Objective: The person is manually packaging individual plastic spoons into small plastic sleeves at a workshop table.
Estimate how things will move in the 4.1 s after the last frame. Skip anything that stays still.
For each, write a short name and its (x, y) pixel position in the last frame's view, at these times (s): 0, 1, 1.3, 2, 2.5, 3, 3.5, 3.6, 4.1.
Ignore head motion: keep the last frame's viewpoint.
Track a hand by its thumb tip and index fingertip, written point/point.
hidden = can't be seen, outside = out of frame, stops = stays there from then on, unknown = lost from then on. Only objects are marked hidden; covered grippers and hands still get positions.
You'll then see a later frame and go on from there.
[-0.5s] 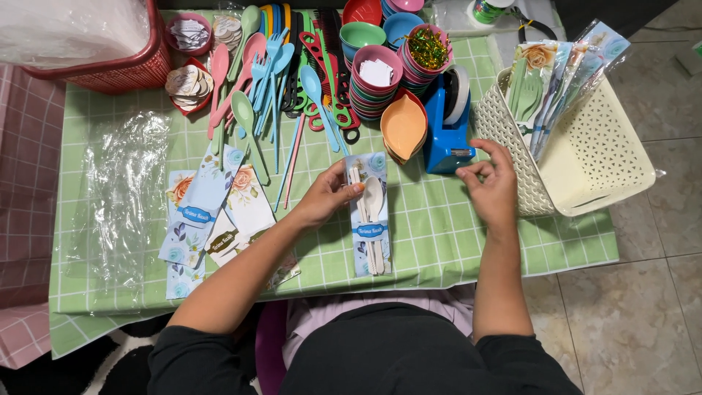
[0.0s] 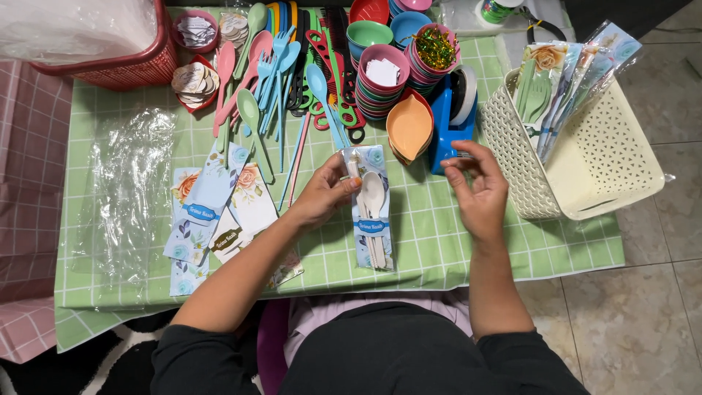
white cutlery set in a clear sleeve with blue floral card: (370, 207) (347, 205) stops
left hand: (362, 180)/(364, 154) (352, 170)/(353, 152) (332, 159)/(357, 161) (344, 171)/(351, 152) (343, 173)/(350, 151) (342, 175)/(352, 154) stops
right hand: (444, 167)/(457, 143) (340, 213)/(353, 174) (339, 205)/(350, 177) (367, 200)/(383, 177) (378, 188)/(418, 141) (363, 187)/(386, 144) (355, 178)/(377, 135) stops

